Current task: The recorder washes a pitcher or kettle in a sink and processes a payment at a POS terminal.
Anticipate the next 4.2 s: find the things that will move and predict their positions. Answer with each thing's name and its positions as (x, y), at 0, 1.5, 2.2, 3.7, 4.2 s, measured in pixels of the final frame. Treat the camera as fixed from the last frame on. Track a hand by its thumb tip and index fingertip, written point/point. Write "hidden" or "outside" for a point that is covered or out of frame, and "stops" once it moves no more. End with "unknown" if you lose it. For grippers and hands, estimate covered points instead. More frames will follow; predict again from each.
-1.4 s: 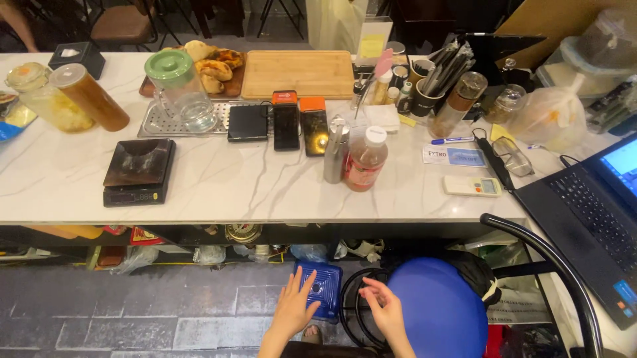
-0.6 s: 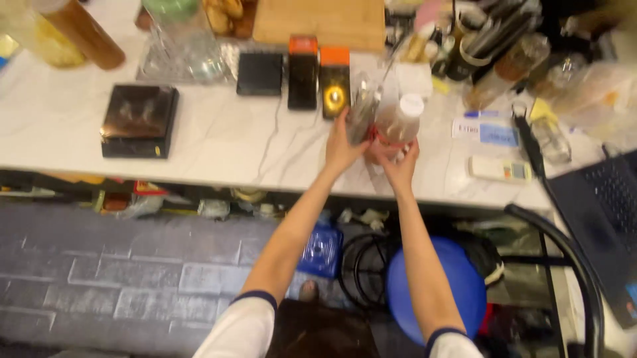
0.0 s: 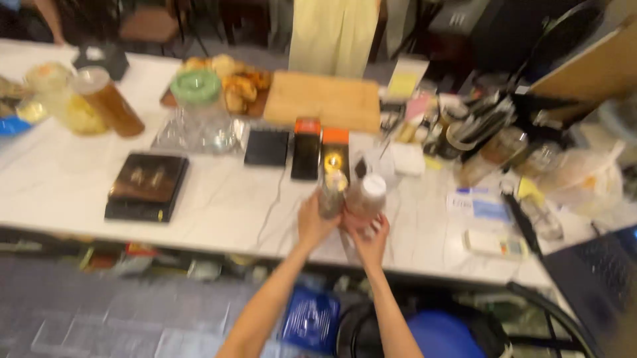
stainless steel bottle with loop strap: (331, 195) (200, 176) stops
plastic bottle with red label and white cap: (364, 205) (234, 169) stops
left hand: (339, 217)/(319, 188) (275, 224)/(264, 207) (276, 222)/(269, 205) (318, 185)/(316, 172) (333, 177)/(330, 167)
right hand: (348, 230)/(379, 214) (328, 162)/(339, 150) (339, 149)/(355, 134) (351, 183)/(351, 177) (348, 185)/(349, 176)

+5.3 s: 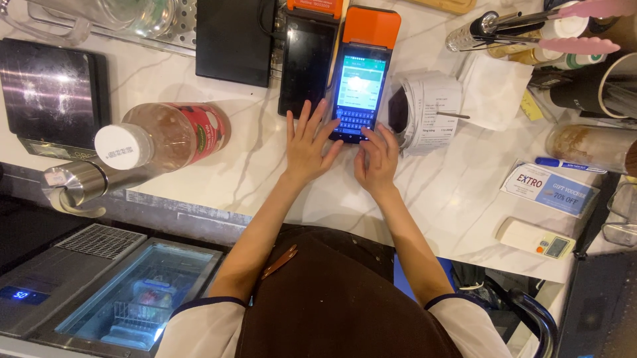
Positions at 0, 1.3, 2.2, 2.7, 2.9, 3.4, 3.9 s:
left hand: (340, 141)/(337, 120) (339, 138)/(339, 119) (350, 120)/(343, 102) (344, 97)/(348, 79) (341, 99)/(350, 79) (262, 236)/(259, 219) (156, 321)/(148, 312)
right hand: (362, 148)/(363, 142) (357, 146)/(359, 138) (362, 145)/(363, 139) (363, 144)/(362, 138) (363, 145)/(362, 139) (323, 174)/(320, 163) outside

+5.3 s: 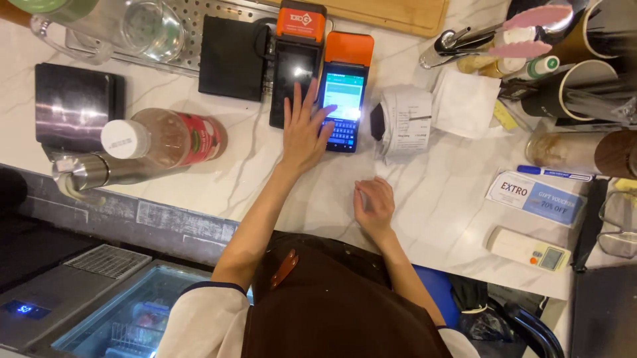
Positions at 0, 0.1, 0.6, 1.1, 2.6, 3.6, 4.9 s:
left hand: (333, 124)/(335, 109) (332, 118)/(336, 103) (323, 119)/(329, 101) (325, 121)/(330, 109) (328, 107)/(334, 97) (327, 103)/(336, 96) (326, 128)/(332, 117)

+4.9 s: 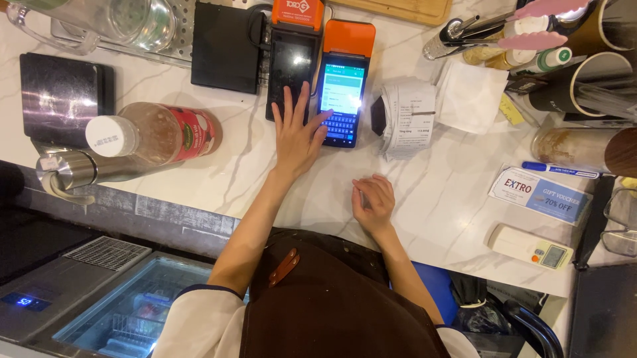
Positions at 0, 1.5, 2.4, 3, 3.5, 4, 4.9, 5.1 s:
left hand: (325, 126)/(331, 115) (332, 116)/(334, 101) (325, 104)/(323, 90) (314, 139)/(307, 119) (323, 152)/(289, 123) (330, 155)/(304, 127) (374, 318)/(414, 300) (403, 269)/(419, 264)
right hand: (356, 186)/(356, 182) (356, 185)/(355, 183) (357, 185)/(356, 181) (367, 184)/(368, 179) (412, 143)/(441, 129) (415, 122)/(422, 119) (419, 237)/(422, 216) (453, 256)/(457, 246)

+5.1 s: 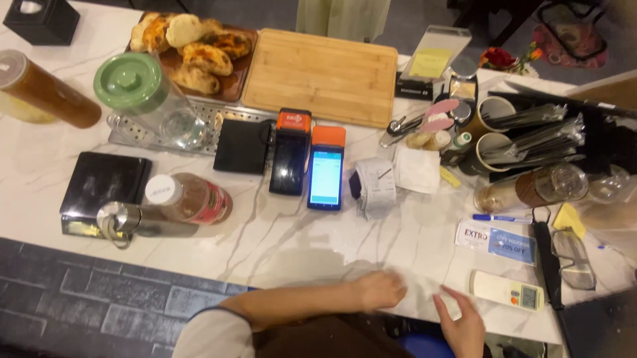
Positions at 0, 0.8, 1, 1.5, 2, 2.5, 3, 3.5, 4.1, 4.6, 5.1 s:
plastic bottle with red label and white cap: (192, 198) (192, 198) (192, 198) (192, 198) (195, 200) (227, 204) (238, 211) stops
left hand: (397, 311)/(410, 307) (324, 247)/(321, 221) (320, 240)/(316, 211) (220, 222)/(173, 227) (185, 187)/(163, 173) (221, 210)/(208, 176) (176, 251)/(168, 247) (138, 317)/(124, 316) (289, 244)/(302, 219) (337, 242)/(337, 216) (332, 241)/(328, 223)
right hand: (439, 299)/(441, 289) (382, 228)/(391, 213) (380, 232)/(387, 219) (370, 237)/(376, 225) (348, 238)/(352, 224) (267, 234)/(268, 204) (207, 288)/(207, 258) (184, 316)/(173, 304) (321, 249)/(324, 242) (371, 246)/(377, 237) (365, 244)/(370, 236)

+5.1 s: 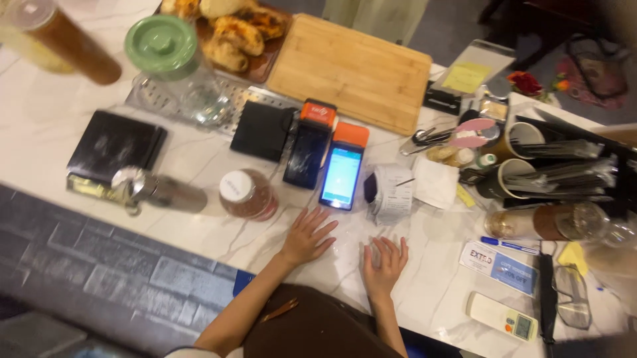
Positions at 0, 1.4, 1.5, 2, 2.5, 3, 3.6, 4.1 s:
plastic bottle with red label and white cap: (248, 194) (261, 220) (262, 224) (230, 190) stops
left hand: (333, 240)/(334, 222) (285, 235)/(223, 210) (286, 238)/(226, 215) (264, 201)/(197, 192) (324, 245)/(318, 228) (322, 236)/(317, 215) (347, 119)/(348, 114) (352, 67)/(357, 42)
right hand: (367, 248)/(373, 241) (348, 252)/(353, 241) (342, 251)/(346, 240) (335, 249)/(340, 238) (333, 245)/(336, 234) (335, 242)/(340, 232) (355, 162)/(360, 153) (360, 132)/(365, 125)

